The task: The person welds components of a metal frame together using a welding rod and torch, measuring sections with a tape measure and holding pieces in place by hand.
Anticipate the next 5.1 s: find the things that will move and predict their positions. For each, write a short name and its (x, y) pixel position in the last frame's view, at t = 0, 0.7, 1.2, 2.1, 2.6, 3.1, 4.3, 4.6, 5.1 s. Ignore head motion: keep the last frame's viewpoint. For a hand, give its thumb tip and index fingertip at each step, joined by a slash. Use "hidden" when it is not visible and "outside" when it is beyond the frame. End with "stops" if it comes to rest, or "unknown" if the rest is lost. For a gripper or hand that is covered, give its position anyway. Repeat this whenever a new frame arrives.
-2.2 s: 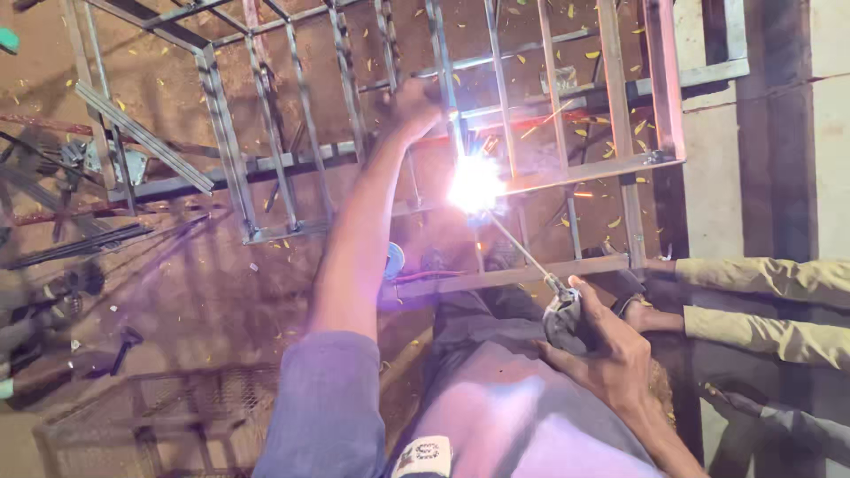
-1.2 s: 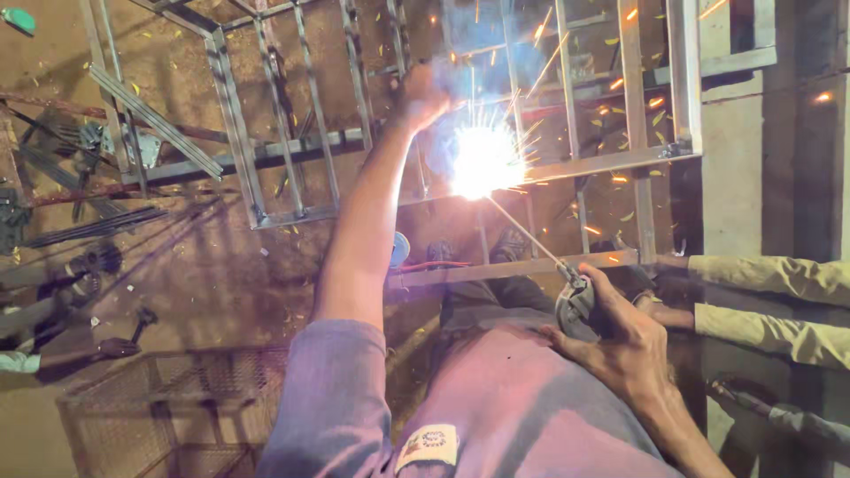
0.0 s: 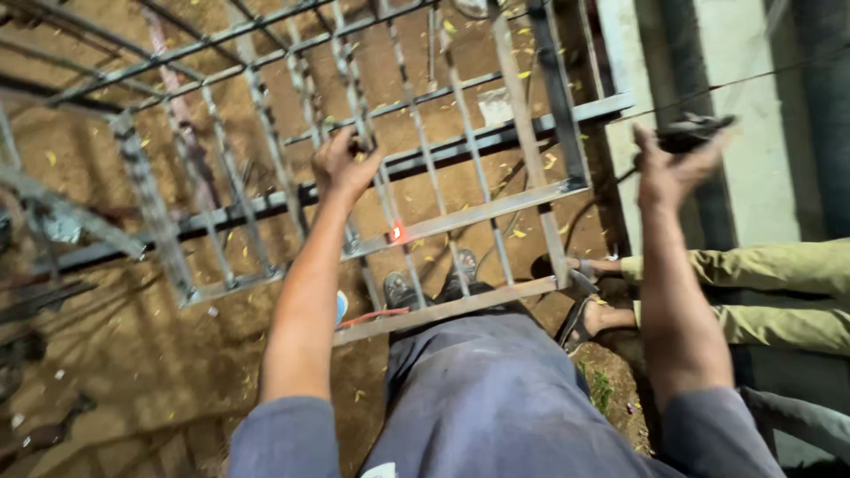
black welding electrode holder with rod: (688, 134) (650, 85) (648, 72) (673, 52) stops
blue tape measure: (339, 307) (339, 307) (339, 307) (339, 307) (339, 307) (339, 307) (377, 298) (464, 278) (584, 187)
short thin steel bar: hidden hidden hidden hidden hidden (64, 224) (193, 184) (306, 147) (393, 140)
left hand: (376, 151)/(362, 137) (373, 156)/(355, 139) (374, 158)/(357, 141) (377, 158)/(361, 140) (299, 157)/(286, 152) (74, 225)/(74, 234) (200, 196)/(192, 177) (314, 157)/(323, 153) (397, 127)/(399, 130)
right hand: (644, 140)/(711, 119) (618, 80)/(667, 79) (631, 82)/(656, 54) (626, 160)/(661, 146) unknown

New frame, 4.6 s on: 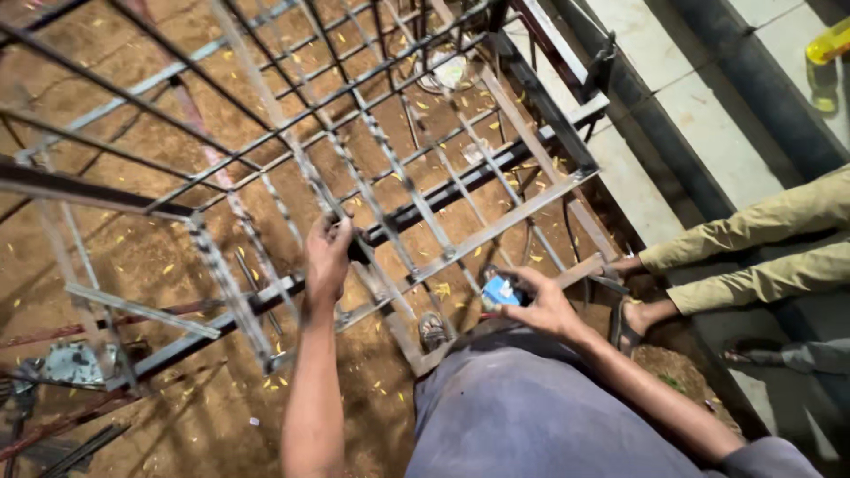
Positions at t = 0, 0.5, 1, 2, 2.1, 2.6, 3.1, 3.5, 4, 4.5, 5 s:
blue tape measure: (501, 291) (568, 177) (554, 175) hidden hidden (565, 168) stops
short thin steel bar: (337, 219) (403, 193) (428, 189) (440, 186) stops
left hand: (346, 224)/(351, 220) (404, 183)/(405, 185) (424, 174)/(424, 178) (438, 181)/(433, 188) stops
right hand: (502, 312)/(502, 274) (568, 188)/(576, 147) (548, 189)/(550, 144) (411, 117)/(397, 108) (401, 117)/(396, 110) (403, 117)/(400, 111) (403, 116)/(400, 111) (404, 117)/(400, 116) (389, 117)/(398, 107) (386, 111)/(400, 111) (392, 108)/(401, 106)

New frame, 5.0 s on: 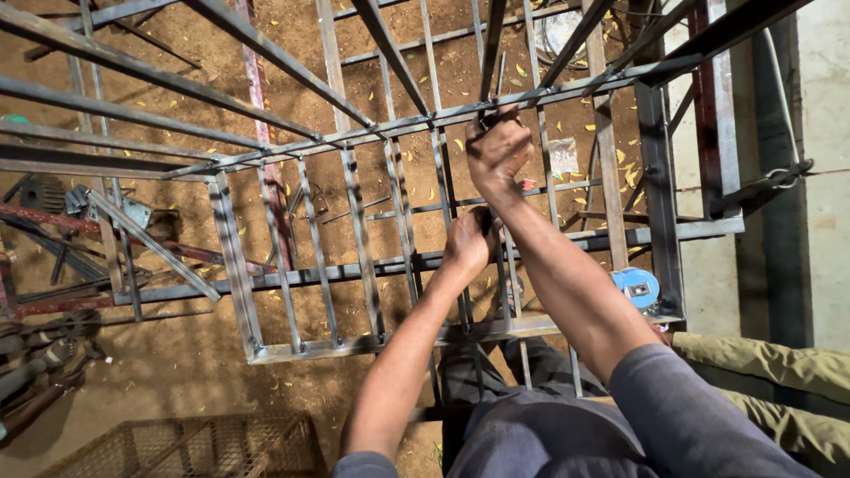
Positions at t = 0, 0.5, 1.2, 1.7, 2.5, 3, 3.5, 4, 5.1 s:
black welding electrode holder with rod: (768, 187) (768, 187) (768, 187) (768, 187) (768, 187) (768, 187) (764, 191) (836, 273) (647, 234)
right hand: (492, 109)/(503, 110) (502, 115)/(506, 109) (493, 122)/(503, 119) (503, 122)/(504, 118) (507, 123)/(505, 117) (707, 207)/(724, 191) (718, 196)/(756, 182) (784, 278)/(839, 265) (622, 222)/(631, 212)

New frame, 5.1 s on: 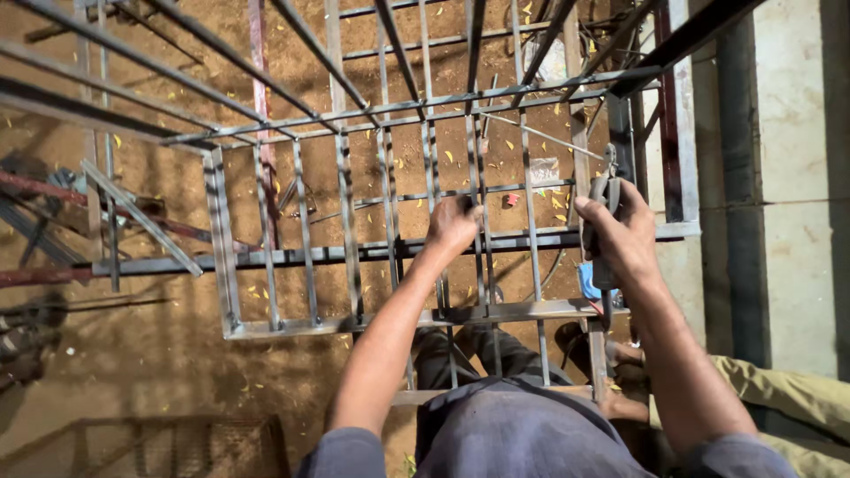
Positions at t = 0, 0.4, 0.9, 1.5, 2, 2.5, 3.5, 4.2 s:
black welding electrode holder with rod: (604, 219) (599, 217) (603, 213) (589, 205) (590, 202) (590, 200) (602, 200) (840, 264)
right hand: (581, 203)/(590, 198) (582, 195)/(588, 187) (581, 197)/(587, 190) (556, 214)/(578, 197) (553, 215)/(573, 200) (556, 213)/(576, 204) (564, 212)/(589, 186) (765, 268)/(828, 259)

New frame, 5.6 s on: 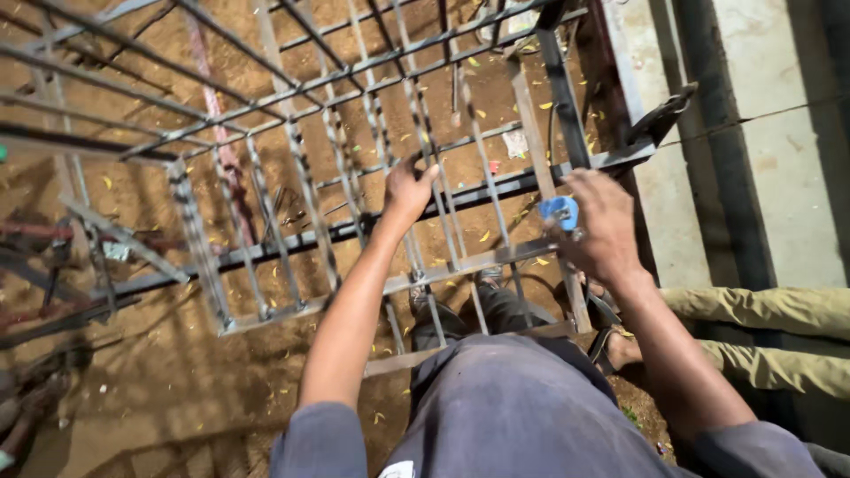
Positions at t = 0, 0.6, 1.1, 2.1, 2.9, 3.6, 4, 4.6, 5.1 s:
blue tape measure: (560, 214) (559, 202) (471, 243) (537, 211) (529, 223) (562, 221) stops
short thin steel bar: (432, 170) (424, 163) (424, 163) hidden hidden (444, 187) stops
left hand: (435, 170)/(421, 156) (433, 200)/(434, 210) (450, 213)/(440, 238) (369, 190)/(363, 173) (397, 199)/(383, 188) (454, 185)/(437, 173) stops
right hand: (554, 223)/(570, 181) (542, 212)/(546, 178) (458, 239)/(464, 203) (542, 216)/(542, 206) (540, 221)/(536, 214) (548, 232)/(545, 217) (545, 228)/(543, 216) stops

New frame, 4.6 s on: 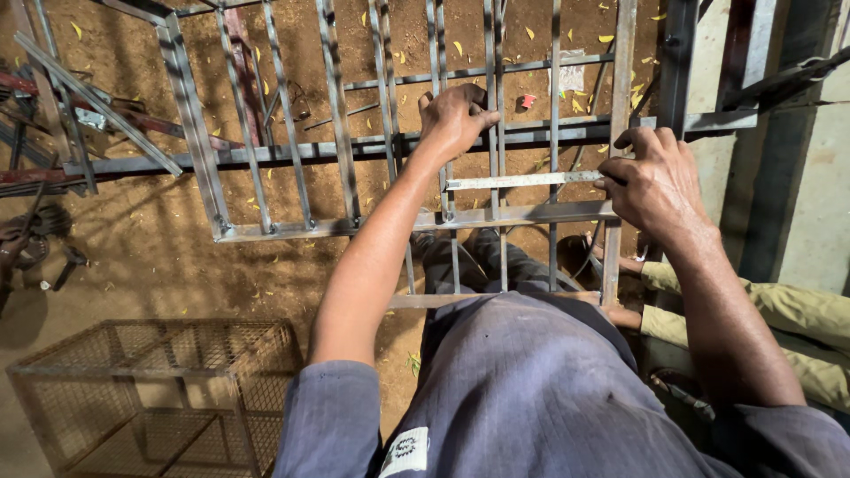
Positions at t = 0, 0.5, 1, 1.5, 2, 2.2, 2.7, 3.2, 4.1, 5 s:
black welding electrode holder with rod: (784, 85) (784, 85) (784, 85) (784, 85) (784, 85) (784, 85) (784, 85) (784, 85) (784, 85) (801, 86)
blue tape measure: (616, 175) (617, 174) (616, 176) (618, 175) (685, 64) (649, 21) (633, 4) outside (619, 147) (622, 138)
short thin steel bar: (493, 112) (493, 110) (493, 112) (494, 113) (491, 90) (495, 85) (496, 83) (496, 82) (498, 93) (490, 97)
right hand: (601, 183)/(604, 170) (599, 183)/(605, 168) (598, 184)/(604, 169) (602, 182)/(606, 168) (672, 61)/(680, 46) (639, 32)/(638, 10) (619, 1)/outside outside (616, 135)/(617, 119) (756, 73)/(791, 73)

